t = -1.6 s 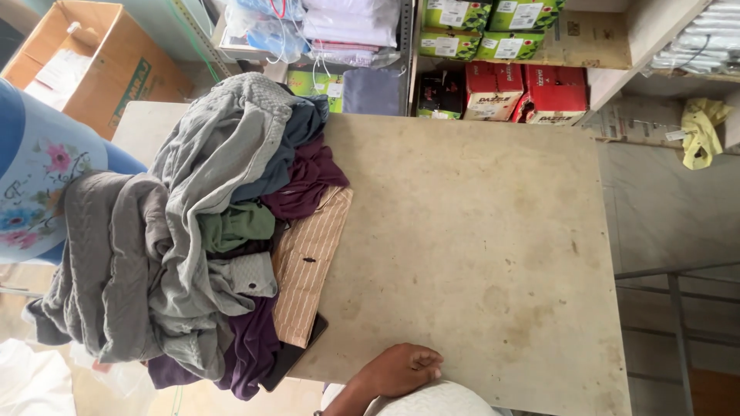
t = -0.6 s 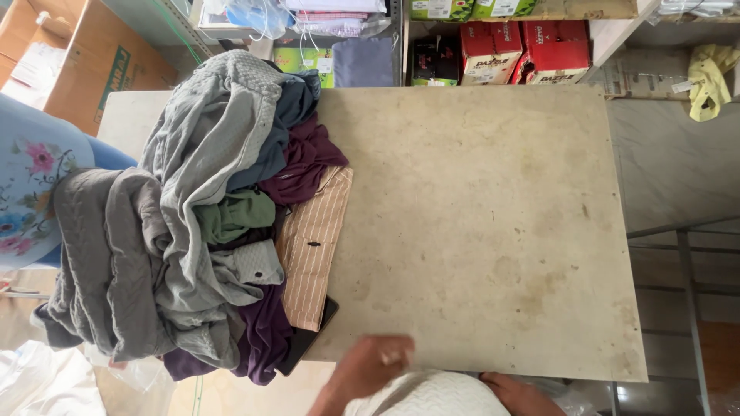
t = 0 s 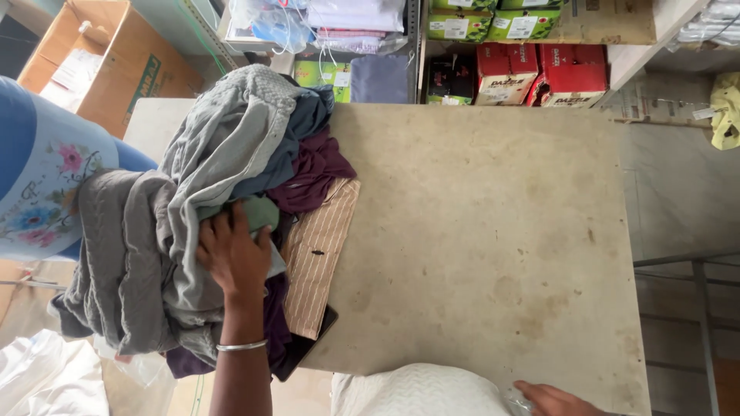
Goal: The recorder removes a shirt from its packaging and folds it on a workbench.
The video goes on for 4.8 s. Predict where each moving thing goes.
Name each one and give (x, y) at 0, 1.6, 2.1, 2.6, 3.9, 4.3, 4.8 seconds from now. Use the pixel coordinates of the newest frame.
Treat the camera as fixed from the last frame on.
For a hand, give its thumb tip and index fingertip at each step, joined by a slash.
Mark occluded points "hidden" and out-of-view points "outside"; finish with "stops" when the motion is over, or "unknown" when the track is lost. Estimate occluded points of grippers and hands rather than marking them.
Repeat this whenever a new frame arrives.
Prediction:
green short-sleeved shirt: (254, 215) (407, 276) hidden hidden (506, 316) (540, 288) (511, 301)
left hand: (268, 230)/(240, 204) (275, 251)/(232, 206) (254, 221)/(236, 199) (388, 268)/(368, 230) (471, 305)/(466, 285) (462, 246)/(467, 233) (498, 301)/(479, 268)
right hand: (534, 408)/(516, 384) (488, 412)/(487, 382) unknown

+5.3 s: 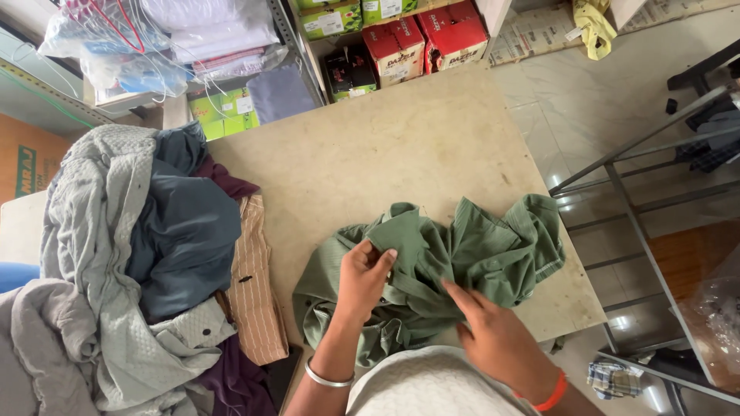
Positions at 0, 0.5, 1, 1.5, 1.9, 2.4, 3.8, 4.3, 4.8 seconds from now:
left hand: (397, 252)/(397, 251) (424, 283)/(422, 264) (417, 293)/(409, 280) (400, 250)/(398, 253) (401, 290)/(392, 262) (401, 284)/(395, 289) (407, 286)/(385, 257) (397, 272)/(392, 277) (373, 250)/(372, 259)
right hand: (451, 326)/(444, 283) (435, 294)/(435, 274) (454, 288)/(450, 303) (431, 294)/(450, 314) (449, 279)/(446, 283) (443, 301)/(438, 275) (431, 320)/(423, 280) (420, 336)/(415, 303) (452, 310)/(451, 308)

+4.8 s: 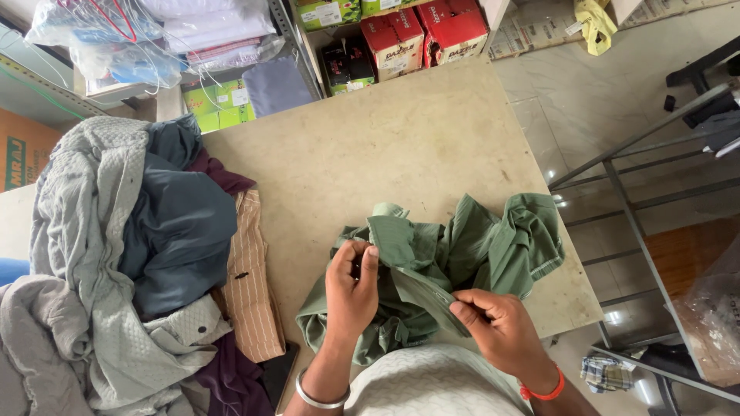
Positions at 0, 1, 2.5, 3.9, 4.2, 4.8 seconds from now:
left hand: (373, 248)/(373, 256) (410, 311)/(403, 292) (407, 311)/(406, 301) (406, 313)/(406, 306) (408, 313)/(408, 308) (411, 321)/(407, 317)
right hand: (452, 308)/(452, 306) (425, 305)/(428, 299) (425, 312)/(422, 297) (417, 317)/(423, 304) (415, 320)/(418, 308) (447, 262)/(442, 244)

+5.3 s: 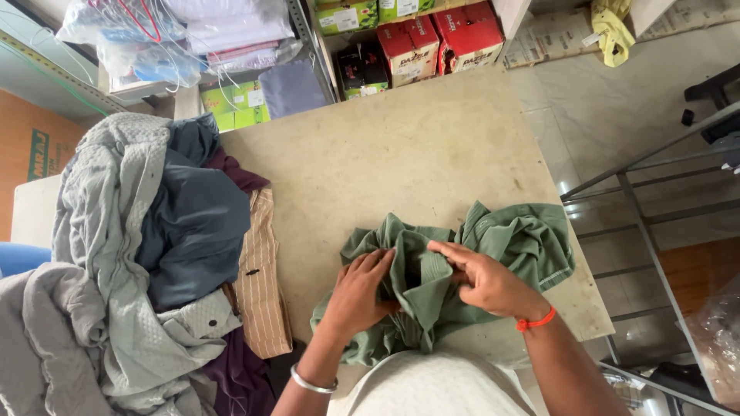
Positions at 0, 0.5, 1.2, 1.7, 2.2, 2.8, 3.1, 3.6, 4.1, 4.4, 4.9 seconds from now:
green short-sleeved shirt: (437, 275) (438, 270) (406, 270) (401, 290) (440, 301) (405, 192) (404, 187) (405, 188) (406, 203) (409, 204) (409, 210)
left hand: (396, 304)/(387, 246) (353, 235)/(355, 228) (286, 243)/(265, 173) (186, 268)/(221, 229) (229, 252)/(225, 209) (393, 279)/(375, 245) (384, 275)/(380, 255) (375, 275)/(377, 264) (386, 298)/(372, 273) (395, 295)/(390, 282) (397, 293)/(390, 287)
right hand: (459, 289)/(429, 243) (487, 241)/(495, 191) (484, 238)/(474, 236) (585, 275)/(580, 255) unknown

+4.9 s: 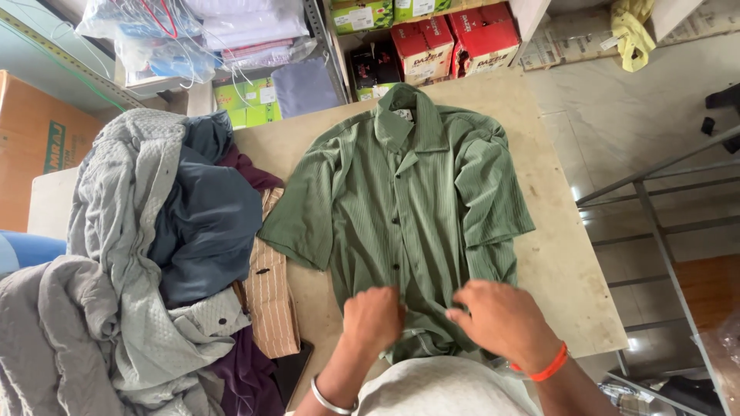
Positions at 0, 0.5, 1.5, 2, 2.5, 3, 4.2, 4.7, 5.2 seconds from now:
left hand: (401, 303)/(394, 297) (391, 227)/(392, 217) (396, 227)/(398, 220) (394, 228)/(397, 223) (395, 224)/(394, 219) (394, 225)/(393, 222) (396, 302)/(389, 286) (391, 292)/(393, 278) (393, 272)/(398, 261)
right hand: (448, 313)/(453, 299) (399, 228)/(411, 223) (409, 225)/(409, 223) (407, 226)/(406, 222) (407, 227)/(405, 221) (402, 229)/(404, 223) (441, 317)/(445, 298) (434, 320)/(440, 305) (403, 275)/(413, 269)

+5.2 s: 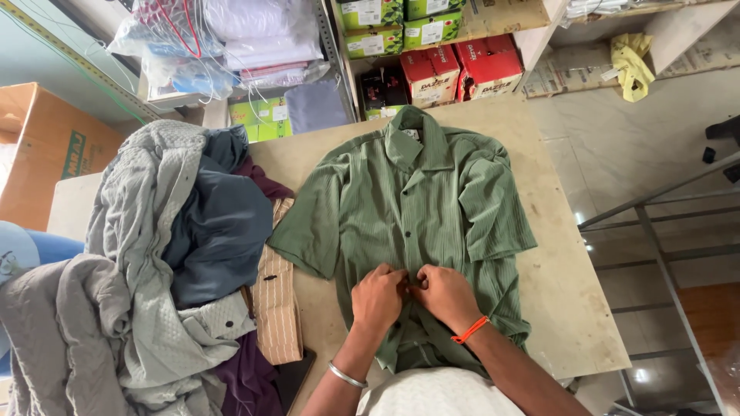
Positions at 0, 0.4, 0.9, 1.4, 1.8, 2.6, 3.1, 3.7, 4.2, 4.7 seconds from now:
right hand: (410, 287)/(420, 282) (419, 278)/(422, 276) (417, 282)/(420, 279) (418, 283)/(419, 279) (416, 284)/(418, 278) (419, 281)/(420, 277) (417, 282)/(419, 275) (409, 290)/(409, 278) (408, 292)/(410, 284) (410, 289)/(404, 276)

